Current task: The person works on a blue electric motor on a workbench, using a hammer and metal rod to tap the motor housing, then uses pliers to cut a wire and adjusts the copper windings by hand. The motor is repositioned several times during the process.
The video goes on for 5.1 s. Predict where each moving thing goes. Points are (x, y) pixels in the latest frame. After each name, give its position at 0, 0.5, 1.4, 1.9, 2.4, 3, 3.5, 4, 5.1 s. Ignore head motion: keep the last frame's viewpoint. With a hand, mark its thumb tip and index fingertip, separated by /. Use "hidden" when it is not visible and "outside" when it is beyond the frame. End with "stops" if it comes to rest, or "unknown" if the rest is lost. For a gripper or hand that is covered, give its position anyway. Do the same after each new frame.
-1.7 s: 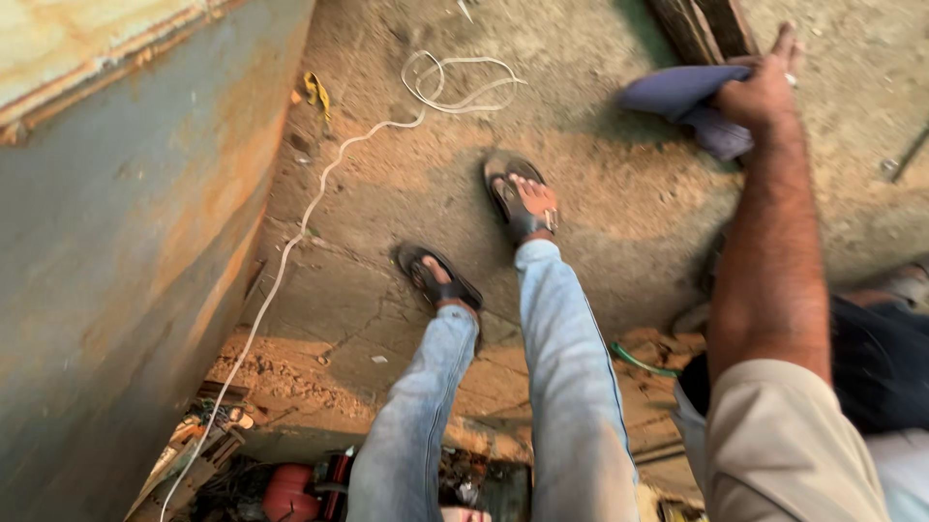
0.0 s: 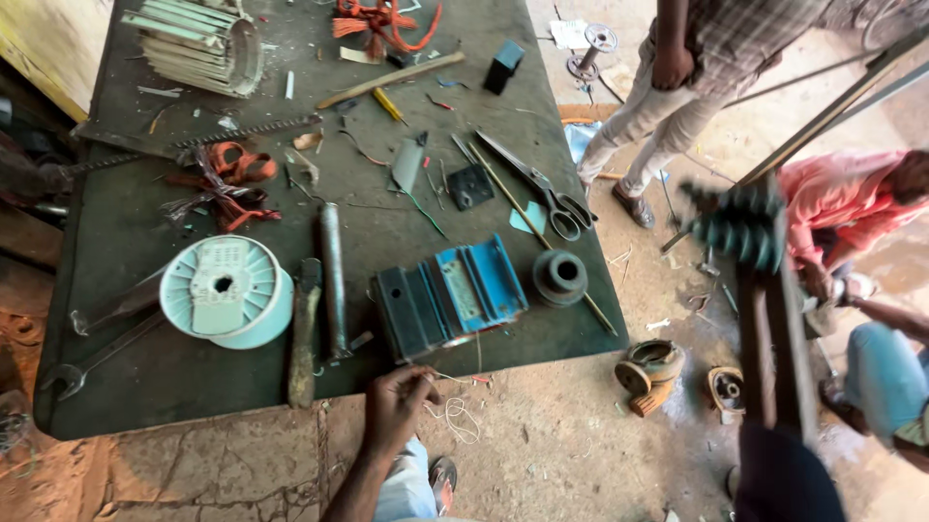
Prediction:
purple cloth cap: (784, 479) (660, 177) (486, 165) hidden hidden hidden hidden hidden hidden
slotted metal winding bar with stepped cone: (766, 312) (582, 32) (535, 164) hidden hidden hidden hidden hidden hidden
white string: (456, 399) (476, 388) (489, 372) (448, 378) (450, 406) (433, 382) (439, 395) (444, 380) (417, 368)
left hand: (428, 376)/(436, 375) (456, 388)/(464, 391) (438, 392)/(446, 392) (413, 384)/(417, 378) (452, 435)/(458, 430) (418, 420)/(427, 422) (426, 415)/(441, 423) (425, 407)/(441, 416) (418, 379)/(438, 388)
right hand: (793, 490)/(799, 493) (691, 189)/(693, 185) (558, 222)/(560, 198) (481, 371)/(484, 358) (463, 345)/(469, 348) (450, 357)/(479, 328) (450, 373)/(486, 321) (464, 370)/(469, 325) (460, 373)/(468, 325)

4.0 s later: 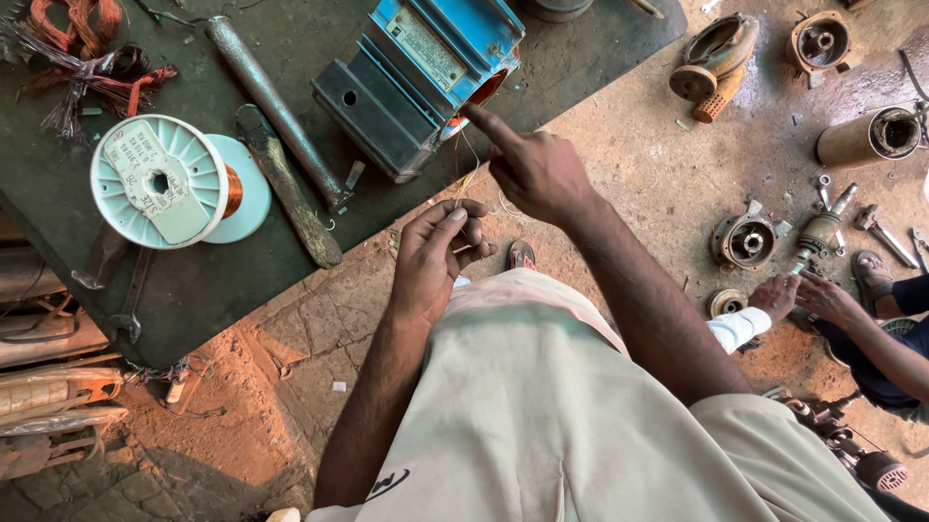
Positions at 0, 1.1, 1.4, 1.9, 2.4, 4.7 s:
white string: (467, 177) (432, 178) (440, 174) (441, 169) (446, 164) (503, 231)
left hand: (460, 213)/(480, 214) (438, 188)/(464, 188) (440, 181)/(465, 182) (444, 175)/(466, 172) (443, 172)/(461, 166) (477, 129)/(470, 112)
right hand: (488, 156)/(471, 100) (486, 161)/(471, 102) (487, 153)/(472, 90) (494, 154)/(473, 92) (497, 152)/(475, 92) (535, 78)/(530, 76)

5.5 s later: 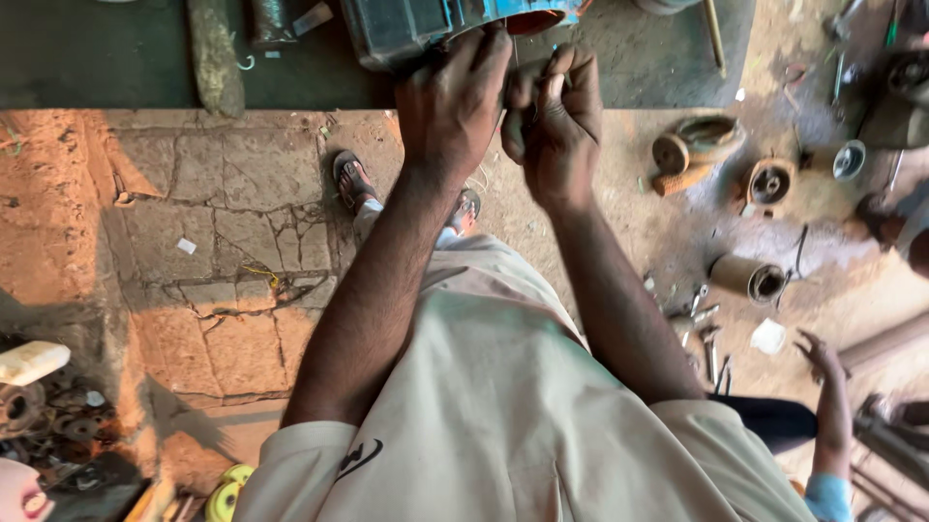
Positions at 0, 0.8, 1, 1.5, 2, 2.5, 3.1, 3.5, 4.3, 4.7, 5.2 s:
white string: (504, 109) (515, 107) (525, 46) (551, 103) (535, 59) (527, 63) (516, 105) (526, 99) (522, 87) (524, 84) (536, 92)
left hand: (501, 61)/(498, 25) (510, 41)/outside (515, 56)/(522, 14) (520, 73)/(520, 18) (522, 97)/(534, 65) (524, 99)/(527, 78) (515, 86)/(519, 50) (510, 81)/(511, 54) (516, 92)/(518, 58) stops
right hand: (556, 74)/(551, 68) (562, 87)/(560, 85) (561, 60)/(568, 53) (599, 72)/(605, 63) (576, 126)/(572, 117) (593, 91)/(599, 71) (519, 137)/(527, 154) (534, 108)/(537, 117) (531, 82)/(535, 85) (546, 81)/(555, 97) (572, 78)/(577, 93)

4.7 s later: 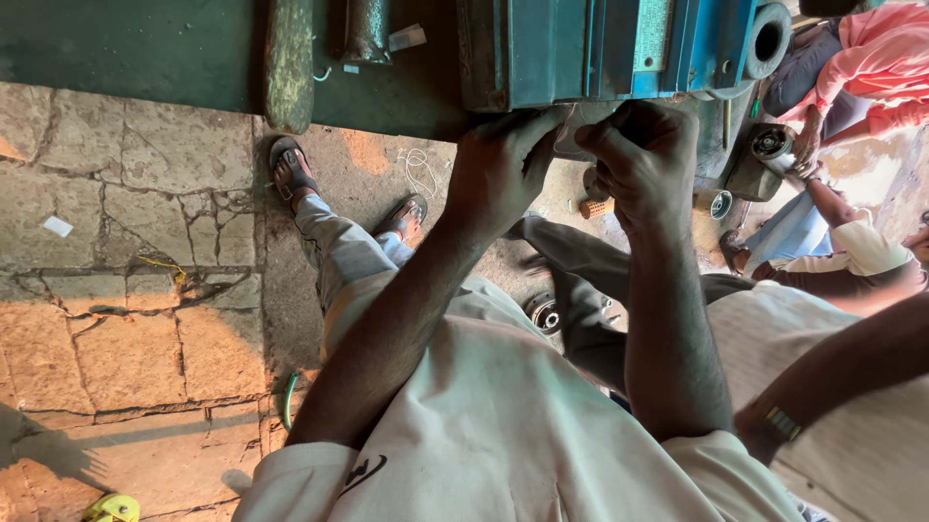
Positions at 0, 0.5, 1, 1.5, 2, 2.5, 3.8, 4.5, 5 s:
white string: (569, 130) (579, 140) (576, 143) (563, 146) (555, 136) (555, 124) (549, 108) (551, 102) (544, 98)
left hand: (562, 133)/(568, 108) (562, 137)/(568, 111) (560, 140)/(564, 120) (556, 134)/(561, 114) (548, 135)/(561, 109) (542, 135)/(557, 109) (546, 125)/(550, 103) (548, 118)/(550, 98) (546, 117)/(550, 98)
right hand: (590, 132)/(598, 149) (614, 134)/(621, 150) (619, 141)/(624, 153) (594, 133)/(602, 150) (581, 124)/(583, 143) (588, 88)/(580, 115) (576, 147)/(591, 88) (564, 136)/(579, 72) (566, 145)/(589, 71)

